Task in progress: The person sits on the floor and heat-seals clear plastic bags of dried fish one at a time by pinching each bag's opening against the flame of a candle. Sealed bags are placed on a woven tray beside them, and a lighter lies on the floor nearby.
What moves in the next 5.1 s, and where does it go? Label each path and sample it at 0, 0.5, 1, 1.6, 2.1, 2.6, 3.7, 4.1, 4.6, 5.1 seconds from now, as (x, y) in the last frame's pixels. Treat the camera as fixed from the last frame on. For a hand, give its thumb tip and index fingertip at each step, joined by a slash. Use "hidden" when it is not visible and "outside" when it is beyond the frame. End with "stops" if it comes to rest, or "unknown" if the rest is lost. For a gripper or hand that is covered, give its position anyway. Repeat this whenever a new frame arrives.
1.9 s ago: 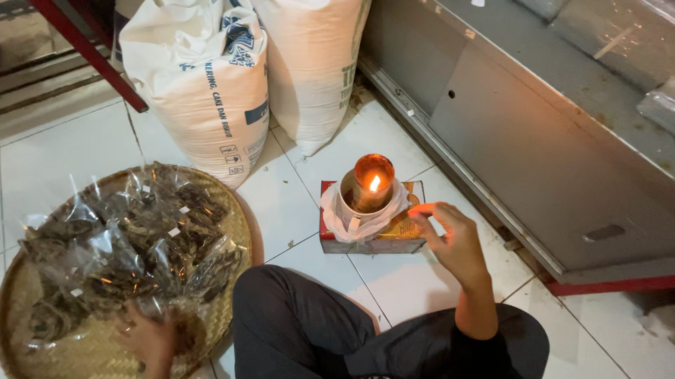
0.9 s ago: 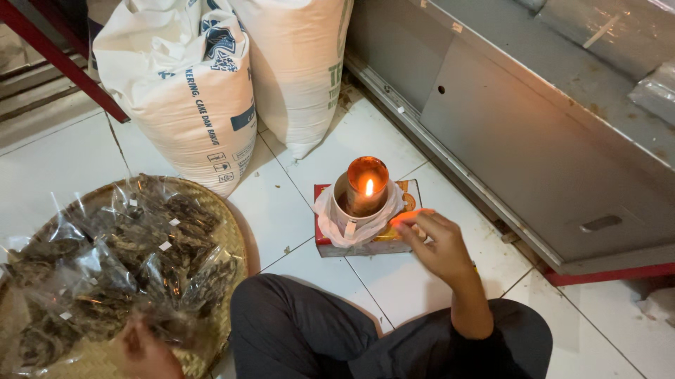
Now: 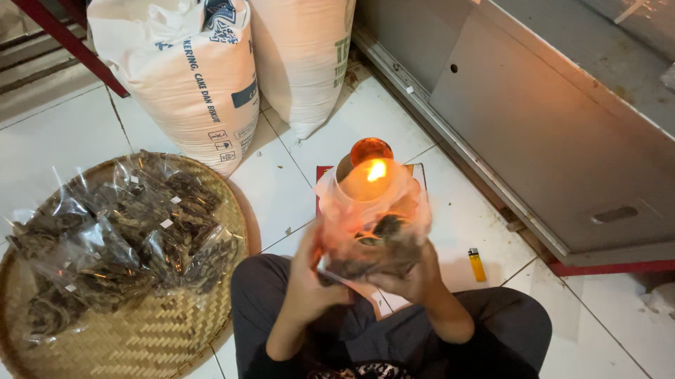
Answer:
clear plastic bag of dried fish: (371, 244) (362, 249) (347, 253) (375, 287) (368, 288) (379, 275) (385, 268) (382, 264) (378, 285) (388, 300)
left hand: (355, 267)/(333, 213) (368, 274)/(354, 225) (370, 267)/(351, 240) (369, 262)/(368, 251) (348, 239)/(357, 226) (338, 230)/(355, 230) (374, 225)/(366, 214) (367, 217)/(366, 214) (366, 236)/(366, 230) (391, 249)/(390, 240)
right hand: (372, 280)/(377, 237) (369, 270)/(369, 223) (376, 248)/(372, 225) (380, 247)/(381, 241) (414, 235)/(396, 232) (420, 225)/(408, 223) (415, 220)/(403, 222) (411, 212)/(397, 213) (381, 240)/(377, 225) (406, 253)/(399, 237)

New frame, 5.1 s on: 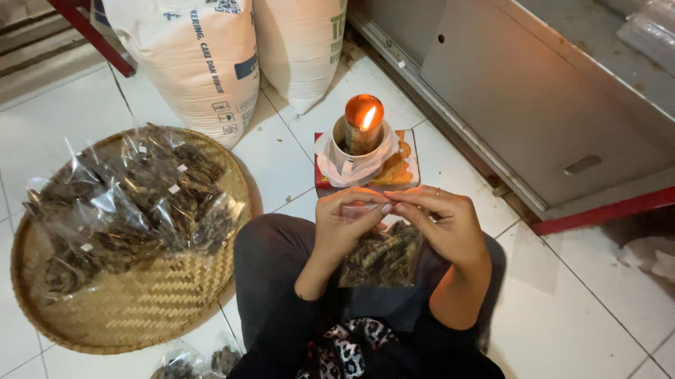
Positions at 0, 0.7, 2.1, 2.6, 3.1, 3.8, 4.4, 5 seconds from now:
clear plastic bag of dried fish: (382, 253) (364, 211) (373, 208) (374, 209) (374, 209) (370, 205) (364, 206) (372, 206)
left hand: (385, 208)/(383, 200) (366, 161)/(363, 156) (364, 164)/(363, 163) (365, 162)/(366, 160) (362, 164)/(362, 161) (357, 164)/(358, 162) (353, 167)/(352, 166) (362, 169)/(362, 168)
right hand: (398, 209)/(391, 194) (382, 165)/(376, 152) (384, 165)/(385, 164) (385, 163)/(385, 161) (381, 164)/(384, 163) (380, 163)/(384, 161) (377, 166)/(381, 161) (383, 167)/(390, 161)

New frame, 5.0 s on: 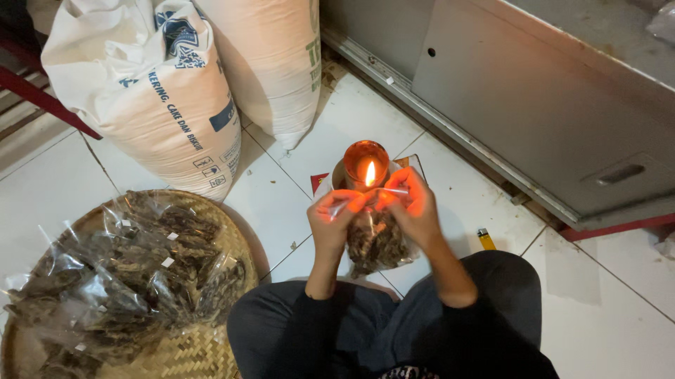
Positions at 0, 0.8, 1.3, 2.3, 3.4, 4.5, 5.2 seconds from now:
clear plastic bag of dried fish: (378, 238) (391, 256) (385, 256) (383, 240) (367, 234) (361, 236) (359, 235)
left hand: (360, 199)/(360, 197) (379, 220)/(378, 216) (383, 226)/(380, 219) (363, 206)/(365, 200) (353, 209)/(351, 204) (340, 217)/(342, 212) (337, 217)/(338, 213)
right hand: (382, 194)/(388, 187) (418, 229)/(398, 191) (395, 229)/(389, 207) (385, 195)/(383, 191) (378, 194)/(380, 188) (377, 193)/(376, 193) (376, 194)/(374, 196)

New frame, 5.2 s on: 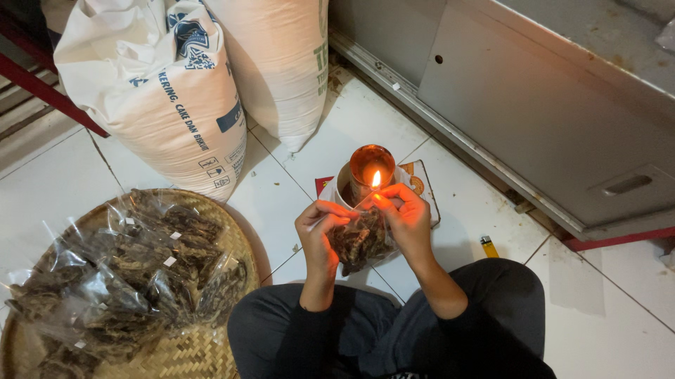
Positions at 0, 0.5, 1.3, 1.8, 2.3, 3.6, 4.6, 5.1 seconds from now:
clear plastic bag of dried fish: (362, 238) (367, 246) (398, 224) (397, 232) (394, 228) (398, 222) (400, 220) (403, 218)
left hand: (339, 220)/(341, 216) (359, 227)/(360, 222) (368, 203)/(369, 199) (365, 204)/(363, 201) (364, 200)/(362, 197) (365, 202)/(365, 198) (371, 202)/(367, 199) (372, 203)/(371, 199)
right hand: (379, 198)/(377, 199) (379, 229)/(376, 214) (411, 188)/(409, 191) (407, 187)/(405, 191) (408, 187)/(405, 190) (422, 182)/(420, 187) (437, 183)/(434, 187) (442, 185)/(439, 188)

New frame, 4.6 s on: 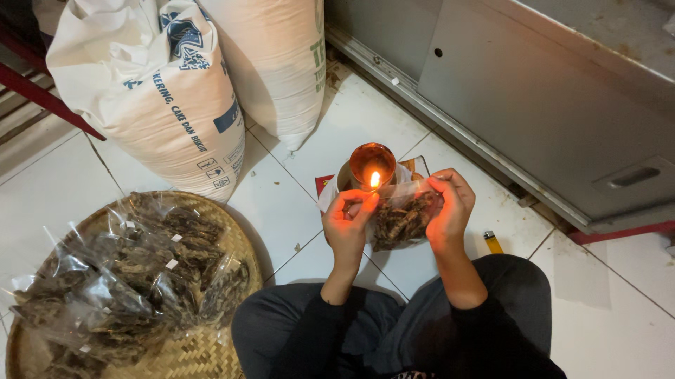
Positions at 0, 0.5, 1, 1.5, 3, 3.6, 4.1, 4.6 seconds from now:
clear plastic bag of dried fish: (401, 217) (404, 215) (408, 214) (410, 214) (316, 290) hidden hidden hidden
left hand: (371, 200)/(368, 197) (373, 201)/(372, 197) (375, 199)/(376, 197) (379, 198)/(380, 196) (273, 284)/(248, 280) (205, 341)/(158, 341) (221, 261)/(169, 268) (259, 248)/(239, 237)
right hand: (437, 179)/(434, 184) (442, 181)/(440, 184) (447, 180)/(446, 185) (453, 181)/(449, 186) (424, 243)/(422, 232) (404, 219)/(398, 217) (441, 188)/(429, 188) (447, 183)/(439, 174)

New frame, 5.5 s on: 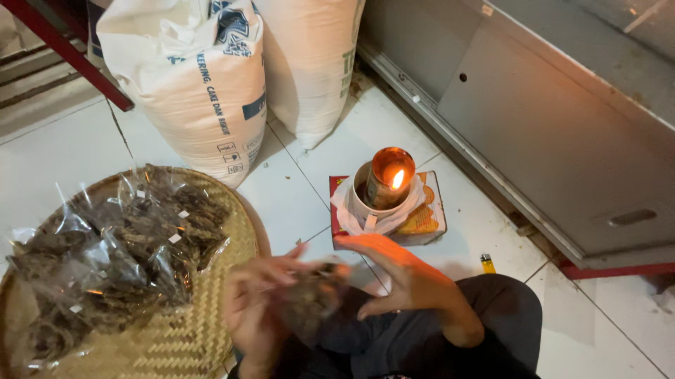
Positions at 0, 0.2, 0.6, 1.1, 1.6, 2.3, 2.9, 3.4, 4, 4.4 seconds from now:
clear plastic bag of dried fish: (311, 298) (372, 295) (375, 252) (412, 315) (413, 269) (413, 266) (406, 296) (406, 287) (421, 303) (396, 293)
left hand: (259, 284)/(270, 286) (327, 268)/(340, 245) (391, 275)/(381, 226) (410, 319)/(427, 292) (401, 281)/(421, 244) (415, 301)/(410, 244) (397, 272)/(389, 251) (384, 253)/(385, 245) (361, 264)/(384, 252) (354, 248)/(365, 258)
right hand: (369, 308)/(355, 249) (378, 318)/(353, 277) (397, 283)/(397, 252) (424, 293)/(379, 274) (454, 248)/(461, 240) (432, 249)/(434, 245) (414, 258)/(412, 238) (432, 244)/(424, 241) (460, 251)/(448, 246) (443, 251)/(431, 251)

